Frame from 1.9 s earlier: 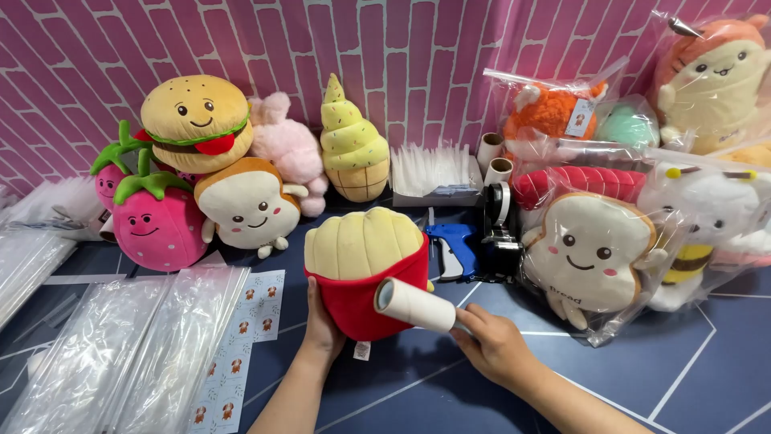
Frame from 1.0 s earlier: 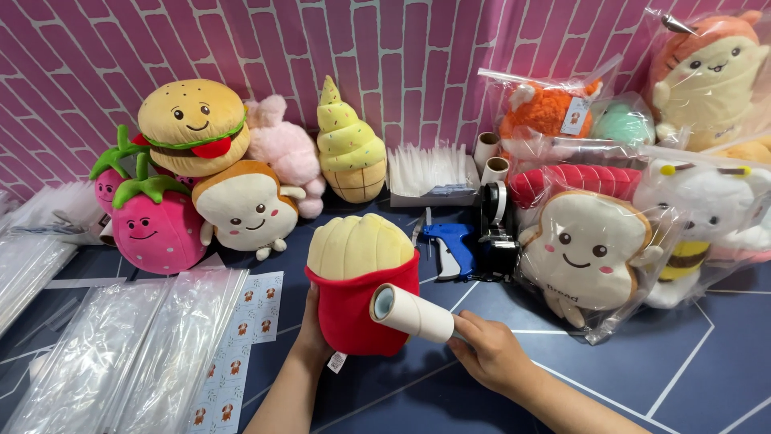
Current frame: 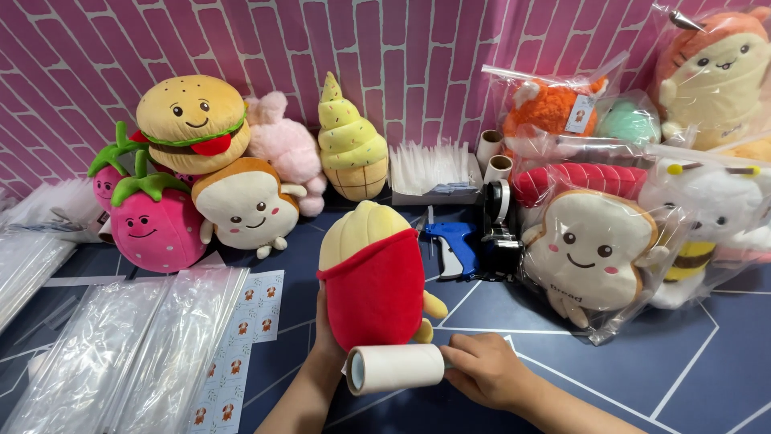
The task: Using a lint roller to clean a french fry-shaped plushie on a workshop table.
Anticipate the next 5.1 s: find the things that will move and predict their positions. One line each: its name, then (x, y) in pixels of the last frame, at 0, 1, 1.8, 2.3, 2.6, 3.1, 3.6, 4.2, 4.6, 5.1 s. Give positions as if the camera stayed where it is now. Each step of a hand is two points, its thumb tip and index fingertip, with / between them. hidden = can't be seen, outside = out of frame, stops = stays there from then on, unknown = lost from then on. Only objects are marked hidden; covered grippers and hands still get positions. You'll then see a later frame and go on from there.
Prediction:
french fries plushie: (371, 276) (366, 265) (370, 260) (376, 257) (371, 263) (370, 262) (366, 267) (379, 297) (368, 289) (369, 289)
white lint roller with light blue handle: (400, 368) (422, 306) (398, 356) (403, 346) (451, 303) (397, 362) (426, 317) (431, 322) (419, 382) (394, 383)
left hand: (335, 279)/(358, 250) (333, 287)/(332, 254) (316, 280)/(350, 258) (321, 279)/(363, 254) (319, 276)/(356, 249) (316, 278)/(373, 271) (317, 275)/(352, 257) (326, 277)/(371, 262) (327, 277)/(371, 259) (307, 307)/(343, 289)
right hand: (446, 366)/(436, 352) (458, 335)/(448, 314) (442, 358)/(438, 345) (445, 351)/(438, 337) (478, 325)/(471, 314) (437, 363)/(436, 351) (465, 337)/(466, 336) (462, 340)/(457, 332) (456, 376)/(451, 356) (435, 379)/(435, 360)

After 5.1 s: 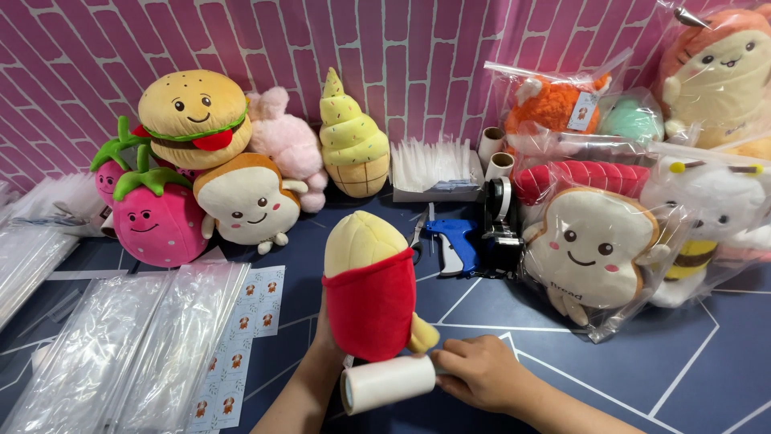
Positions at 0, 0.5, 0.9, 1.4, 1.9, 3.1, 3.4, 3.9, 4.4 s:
french fries plushie: (369, 287) (390, 309) (387, 290) (379, 280) (376, 280) (360, 276) (356, 279) (378, 282) (392, 281)
white lint roller with light blue handle: (393, 382) (463, 296) (447, 298) (443, 320) (396, 372) (443, 291) (434, 304) (470, 264) (446, 293)
left hand: (306, 305)/(342, 287) (309, 312)/(344, 293) (305, 315)/(338, 294) (303, 322)/(335, 300) (323, 271)/(359, 250) (312, 288)/(310, 257) (304, 286)/(313, 253) (344, 301)/(324, 263) (384, 317)/(345, 258)
right hand: (433, 378)/(434, 359) (488, 314)/(486, 308) (476, 320)/(475, 318) (469, 336)/(466, 329) (434, 370)/(436, 355) (469, 322)/(468, 317) (461, 331)/(469, 332) (492, 296)/(486, 294) (473, 320)/(476, 319)

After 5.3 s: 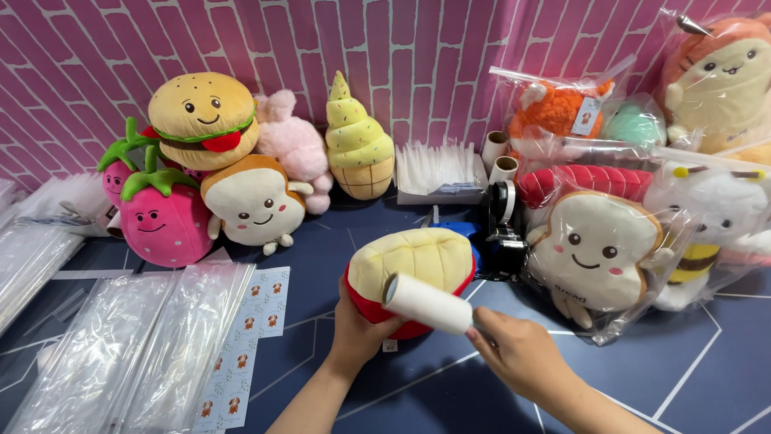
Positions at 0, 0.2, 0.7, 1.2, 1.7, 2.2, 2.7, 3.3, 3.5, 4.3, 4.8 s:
white lint roller with light blue handle: (432, 306) (427, 312) (409, 329) (403, 312) (425, 292) (433, 282) (447, 275) (438, 296) (422, 322) (483, 271) (447, 287)
right hand: (470, 333)/(486, 335) (471, 338)/(487, 337) (455, 350)/(467, 344) (454, 347)/(450, 324) (472, 325)/(469, 308) (476, 320)/(475, 298) (484, 313)/(480, 294) (475, 326)/(474, 312) (465, 342)/(461, 326) (504, 316)/(517, 296) (479, 332)/(478, 313)

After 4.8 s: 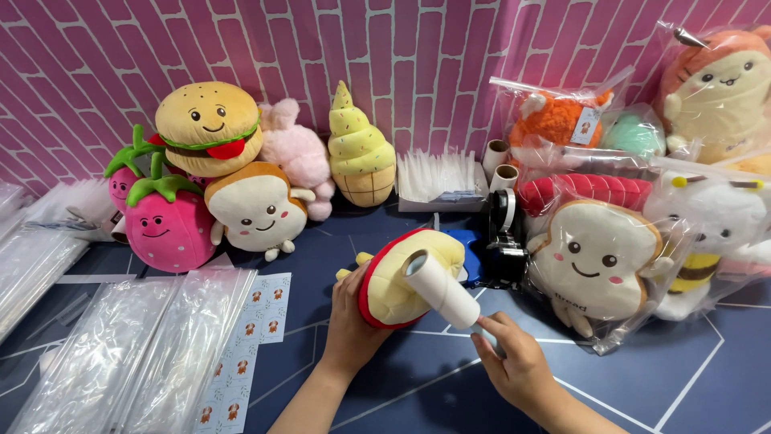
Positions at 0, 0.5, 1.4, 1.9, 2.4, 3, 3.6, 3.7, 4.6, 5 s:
french fries plushie: (408, 278) (407, 278) (410, 275) (407, 274) (407, 275) (405, 271) (415, 280) (416, 279) (423, 287) (419, 290)
white lint roller with light blue handle: (446, 294) (476, 257) (457, 305) (473, 259) (470, 263) (423, 324) (437, 307) (436, 311) (436, 324) (444, 294)
left hand: (405, 314)/(367, 268) (405, 313)/(367, 269) (409, 315)/(369, 266) (404, 314)/(369, 265) (405, 314)/(368, 266) (397, 308)/(362, 263) (411, 317)/(375, 268) (409, 317)/(375, 269) (408, 320)/(389, 276) (402, 317)/(386, 275)
right hand: (478, 340)/(477, 320) (496, 309)/(498, 293) (483, 342)/(486, 325) (494, 308)/(497, 289) (493, 316)/(495, 297) (469, 356)/(463, 337) (478, 347)/(473, 326) (481, 350)/(474, 329) (480, 356)/(478, 337) (480, 343)/(477, 319)

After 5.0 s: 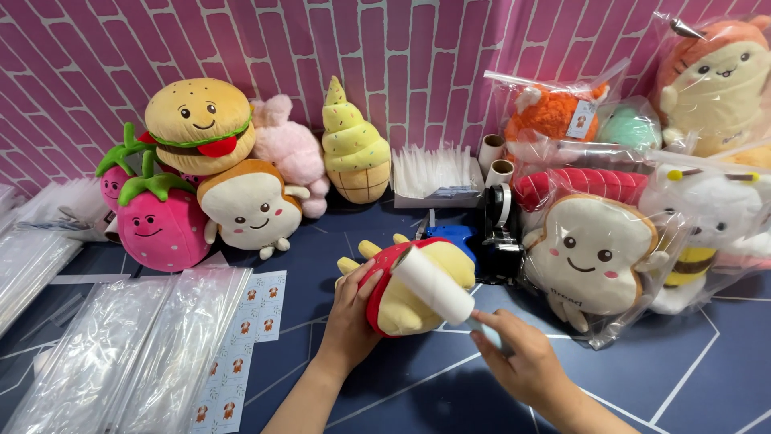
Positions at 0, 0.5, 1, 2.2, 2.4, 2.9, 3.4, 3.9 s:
white lint roller with light blue handle: (438, 289) (467, 257) (472, 275) (401, 331) (440, 288) (430, 302) (430, 314) (435, 317)
left hand: (397, 313)/(380, 271) (396, 314)/(379, 270) (408, 328)/(381, 270) (402, 321)/(391, 261) (412, 323)/(386, 265) (421, 322)/(385, 263) (427, 326)/(380, 265) (426, 331)/(377, 271)
right hand: (476, 338)/(472, 314) (494, 305)/(496, 287) (500, 324)/(505, 304) (449, 361)/(443, 343) (477, 337)/(476, 315) (469, 347)/(468, 325) (470, 356)/(470, 336) (472, 353)/(470, 335)

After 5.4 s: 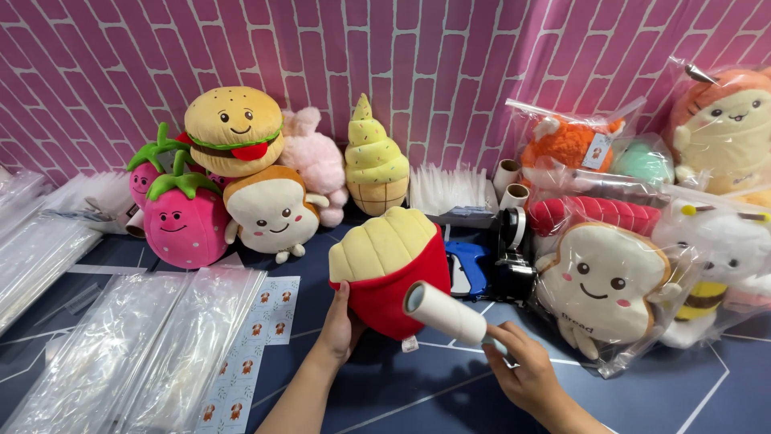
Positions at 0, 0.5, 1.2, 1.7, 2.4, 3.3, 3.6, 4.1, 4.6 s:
white lint roller with light blue handle: (449, 316) (433, 319) (458, 298) (412, 351) (436, 321) (457, 289) (439, 310) (439, 325) (418, 346)
left hand: (342, 279)/(365, 262) (347, 281)/(370, 264) (359, 290)/(383, 273) (347, 280)/(379, 270) (357, 294)/(379, 275) (351, 284)/(376, 272) (342, 282)/(377, 270) (346, 281)/(383, 274) (344, 278)/(377, 266)
right hand: (487, 347)/(481, 327) (471, 352)/(463, 332) (488, 337)/(483, 316) (462, 372)/(453, 355) (476, 354)/(470, 332) (486, 330)/(484, 310) (476, 346)/(470, 326) (477, 355)/(472, 334) (463, 369)/(456, 352)

